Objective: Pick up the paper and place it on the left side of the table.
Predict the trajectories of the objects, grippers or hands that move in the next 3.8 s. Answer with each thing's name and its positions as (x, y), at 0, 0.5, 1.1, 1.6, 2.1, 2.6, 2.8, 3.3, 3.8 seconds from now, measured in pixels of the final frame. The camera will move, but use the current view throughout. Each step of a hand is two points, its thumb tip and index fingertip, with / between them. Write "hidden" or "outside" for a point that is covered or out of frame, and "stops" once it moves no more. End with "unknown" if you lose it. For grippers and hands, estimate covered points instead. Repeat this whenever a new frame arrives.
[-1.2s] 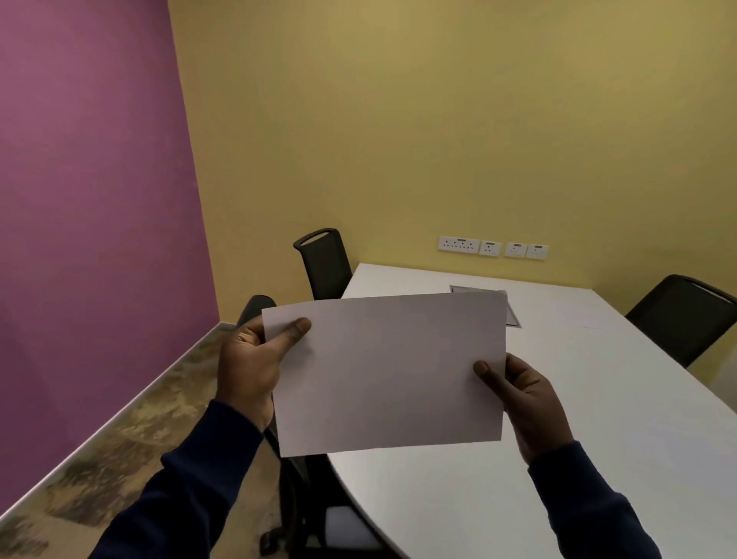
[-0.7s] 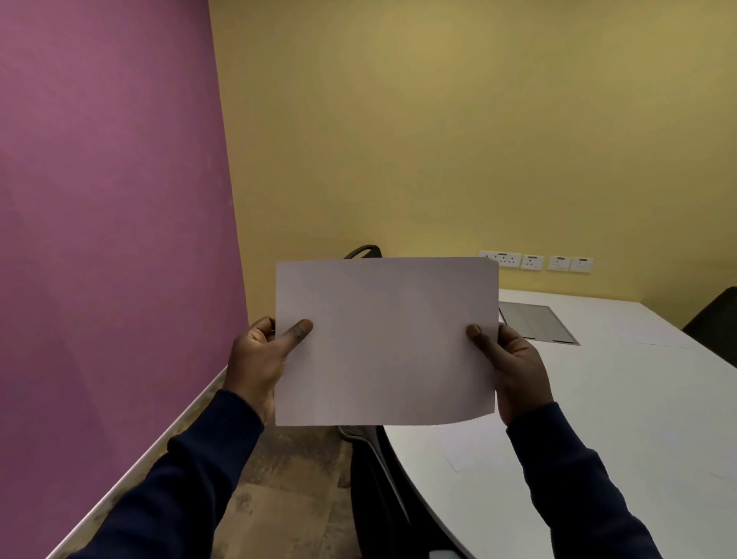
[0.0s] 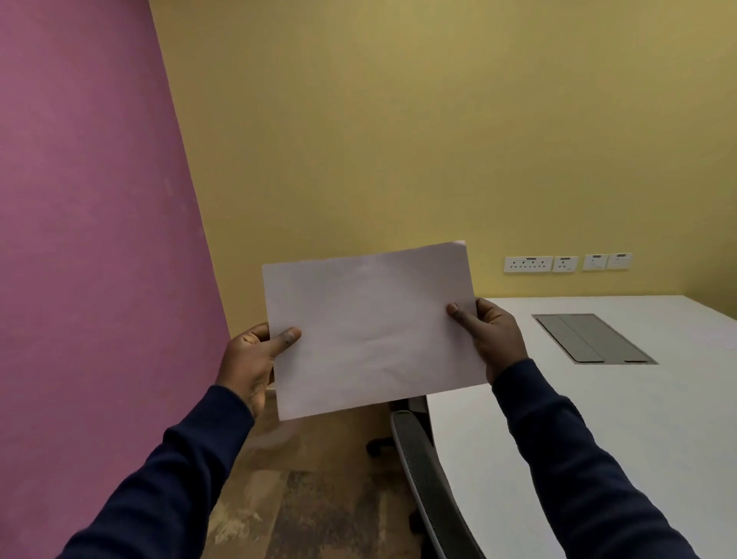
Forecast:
white sheet of paper: (373, 330) (331, 262) (418, 250) (454, 269) (466, 312) (464, 345) (464, 348) (463, 348) (462, 340)
left hand: (299, 331)/(297, 325) (293, 263)/(291, 259) (386, 254)/(386, 254) (422, 276)/(420, 274) (433, 315)/(431, 312) (437, 343)/(431, 342) (445, 354)/(443, 338) (444, 358)/(444, 340) (448, 349)/(447, 332)
right hand: (451, 306)/(450, 307) (409, 266)/(407, 277) (425, 265)/(426, 269) (465, 273)/(467, 275) (480, 319)/(480, 322) (480, 351)/(481, 353) (481, 353)/(482, 359) (470, 361)/(486, 358) (472, 362)/(491, 358)

